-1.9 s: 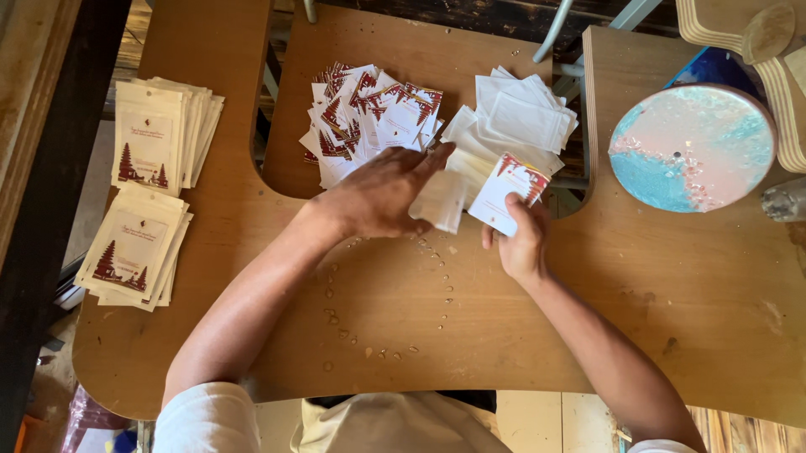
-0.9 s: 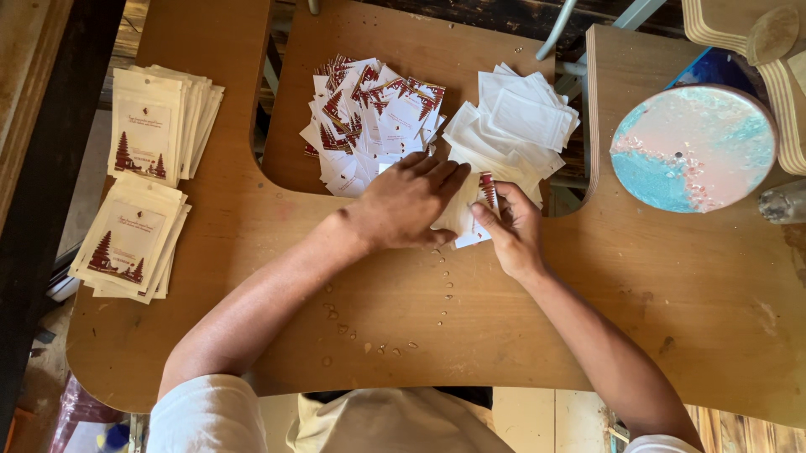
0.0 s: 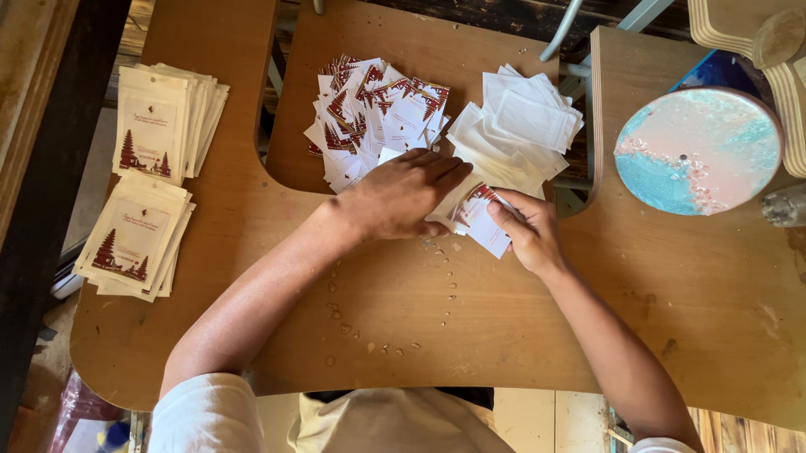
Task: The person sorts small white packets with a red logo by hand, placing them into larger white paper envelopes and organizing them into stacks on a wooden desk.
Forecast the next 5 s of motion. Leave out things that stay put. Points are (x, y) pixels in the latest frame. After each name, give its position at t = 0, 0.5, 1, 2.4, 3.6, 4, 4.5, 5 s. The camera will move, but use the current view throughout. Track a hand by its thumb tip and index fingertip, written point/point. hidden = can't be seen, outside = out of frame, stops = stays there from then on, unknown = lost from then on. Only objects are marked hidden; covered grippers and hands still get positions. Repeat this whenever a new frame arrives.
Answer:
white card with red temple print: (486, 220) (490, 221) (494, 202) (487, 199) (476, 205) (472, 209) (466, 186) (462, 240)
white pouch with clear front: (446, 204) (446, 205) (441, 193) (465, 191) (481, 205) (482, 213) (479, 183) (471, 231)
left hand: (448, 230)/(465, 166) (450, 234)/(469, 175) (457, 229)/(471, 169) (457, 196)/(458, 184) (469, 207)/(468, 207) (469, 217)/(475, 211) (469, 189)/(474, 192) (460, 193)/(479, 197)
right hand: (493, 204)/(486, 195) (492, 206)/(481, 199) (514, 186)/(514, 168) (508, 195)/(507, 198) (490, 213)/(492, 215) (483, 217)/(492, 215) (515, 194)/(504, 190) (498, 215)/(503, 218)

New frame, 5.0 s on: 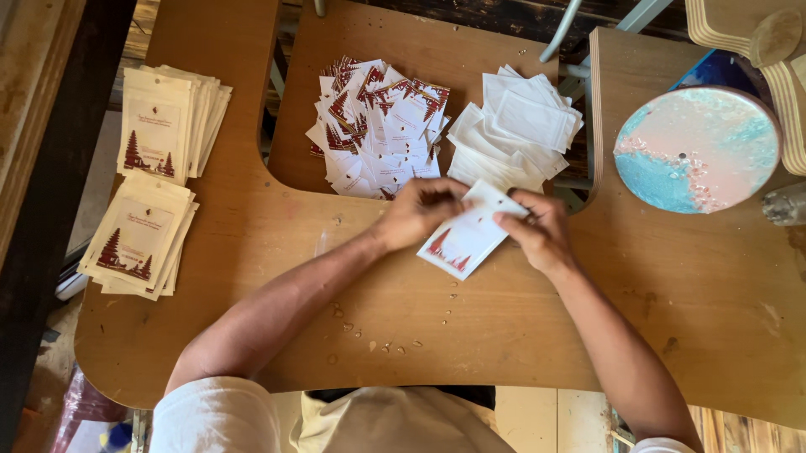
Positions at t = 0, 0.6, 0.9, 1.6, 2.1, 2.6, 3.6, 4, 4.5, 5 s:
white card with red temple print: (462, 239) (460, 250) (456, 246) (155, 238) (141, 241) (130, 244) stops
white pouch with clear front: (471, 230) (467, 242) (462, 237) (158, 227) (156, 237) (135, 237) stops
white pouch with clear front: hidden hidden hidden hidden hidden hidden (546, 114) (542, 105) (387, 114) (400, 122)
left hand: (460, 192)/(479, 196) (475, 213)/(459, 220) (465, 207)/(450, 210) (147, 190)/(142, 202) (132, 195)/(120, 169) (215, 158)/(207, 122) (549, 161)/(563, 109) (545, 146)/(560, 83) (440, 94)/(420, 54) (435, 128)/(409, 89)
right hand: (498, 215)/(503, 217) (484, 218)/(496, 229) (486, 219)/(495, 226) (485, 212)/(482, 222) (486, 209)/(483, 217) (483, 212)/(480, 215) (478, 211)/(477, 215) stops

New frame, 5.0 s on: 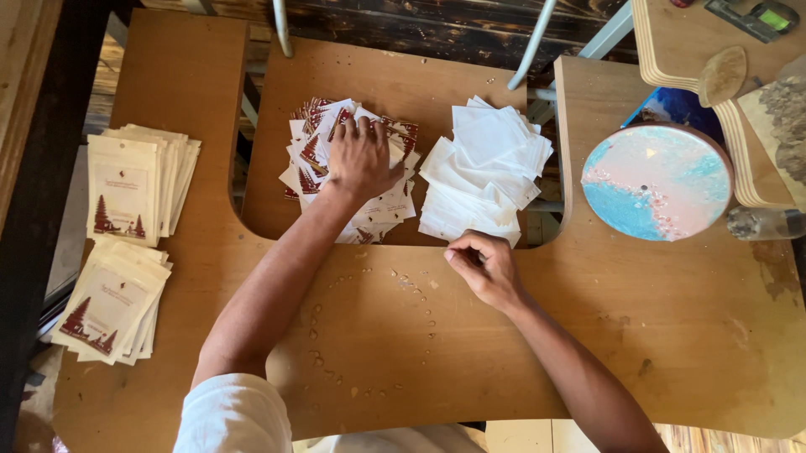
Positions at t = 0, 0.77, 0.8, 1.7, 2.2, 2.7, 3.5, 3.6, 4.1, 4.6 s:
white card with red temple print: hidden (393, 161) (398, 163) (483, 232) (463, 238) (467, 242) (468, 243) (467, 244) (468, 250) (467, 253)
white pouch with clear front: (371, 161) (370, 188) (369, 189) (391, 235) (381, 236) (388, 234) (394, 229) (396, 230) (401, 238) (407, 241)
left hand: (405, 166)/(378, 129) (386, 172)/(383, 156) (389, 172)/(385, 156) (425, 264)/(455, 176) (418, 269)/(459, 181) (423, 274)/(463, 188) (431, 274)/(455, 187) (433, 276)/(458, 192) (441, 283)/(467, 199) (442, 284)/(472, 207)
right hand: (447, 255)/(445, 257) (448, 256)/(443, 256) (448, 255)/(443, 255) (470, 250)/(465, 249) (472, 249)/(469, 235) (477, 249)/(465, 229) (478, 248)/(471, 239) (477, 250)/(468, 241) (470, 252)/(467, 242) (465, 251)/(468, 245)

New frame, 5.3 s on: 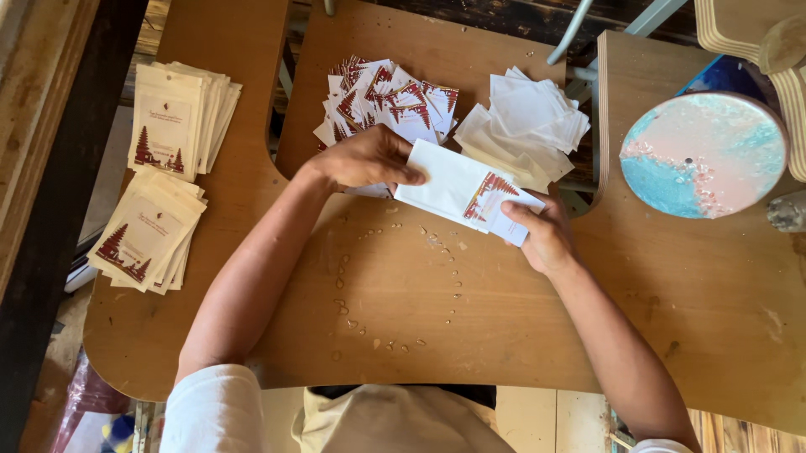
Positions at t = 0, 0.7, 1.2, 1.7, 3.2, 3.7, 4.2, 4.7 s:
white card with red temple print: (502, 209) (487, 214) (486, 208) (482, 217) (467, 207) (462, 192) (459, 258) (459, 264)
white pouch with clear front: (452, 186) (461, 200) (474, 201) (475, 213) (476, 210) (473, 194) (466, 249) (464, 255)
left hand: (420, 184)/(427, 170) (438, 199)/(440, 199) (450, 212)/(446, 208) (457, 219)/(450, 220) (451, 202)/(437, 221) (455, 192)/(445, 211) (457, 215)/(462, 214) (463, 227)/(461, 227)
right hand: (499, 207)/(506, 209) (481, 210)/(495, 217) (484, 211)/(495, 219) (481, 218)/(490, 222) (488, 215)/(497, 228) (504, 200)/(493, 212) (481, 222)/(486, 232) (470, 231)/(479, 238)

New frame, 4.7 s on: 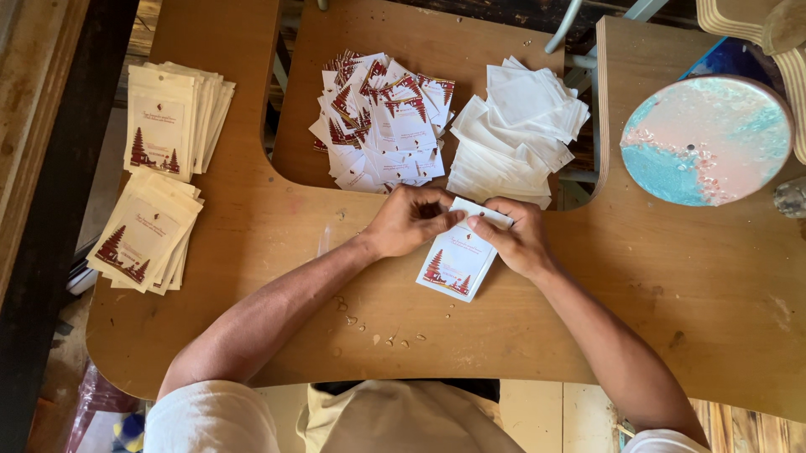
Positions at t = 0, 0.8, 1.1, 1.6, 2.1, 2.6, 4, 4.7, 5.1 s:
white card with red temple print: (458, 257) (456, 245) (454, 242) (452, 239) (445, 230) (208, 202) (141, 243) stops
white pouch with clear front: (463, 248) (460, 236) (458, 234) (457, 230) (449, 221) (210, 189) (146, 235) stops
left hand: (461, 219)/(459, 219) (449, 207)/(448, 206) (445, 203)/(445, 203) (443, 200)/(444, 200) (434, 187)/(435, 187) (194, 145)/(193, 154) (309, 149)/(279, 106) (563, 120)/(546, 69) (559, 116)/(554, 58)
right hand: (469, 223)/(478, 231) (485, 213)/(490, 217) (486, 212)/(491, 217) (485, 208)/(491, 219) (487, 203)/(487, 213) (489, 205)/(484, 207) (472, 213)/(467, 212) stops

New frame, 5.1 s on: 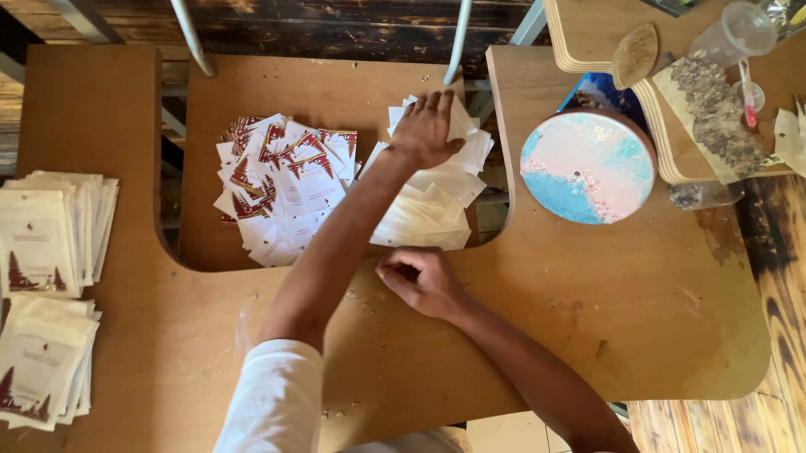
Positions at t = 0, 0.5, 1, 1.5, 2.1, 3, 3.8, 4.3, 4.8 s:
white card with red temple print: (314, 180) (314, 180) (316, 177) (329, 188) (380, 259) (423, 236) (422, 228) (415, 240) (407, 245)
white pouch with clear front: (435, 130) (390, 241) (366, 265) (368, 272) (365, 279) (346, 251) (346, 245) (340, 251) (357, 261)
left hand: (460, 150)/(444, 96) (392, 273)/(400, 208) (337, 202)/(315, 147) (325, 175)/(325, 149) (363, 255)/(357, 246) (362, 279)/(327, 207) (363, 270)/(333, 208) (365, 274)/(337, 212) (379, 294)/(369, 238)
right hand: (382, 270)/(378, 272) (425, 236)/(412, 229) (404, 253)/(400, 256) (404, 254)/(396, 227) (418, 259)/(403, 266) (432, 239)/(425, 239) (434, 230)/(426, 235) (428, 237)/(428, 219) (395, 266)/(391, 270)

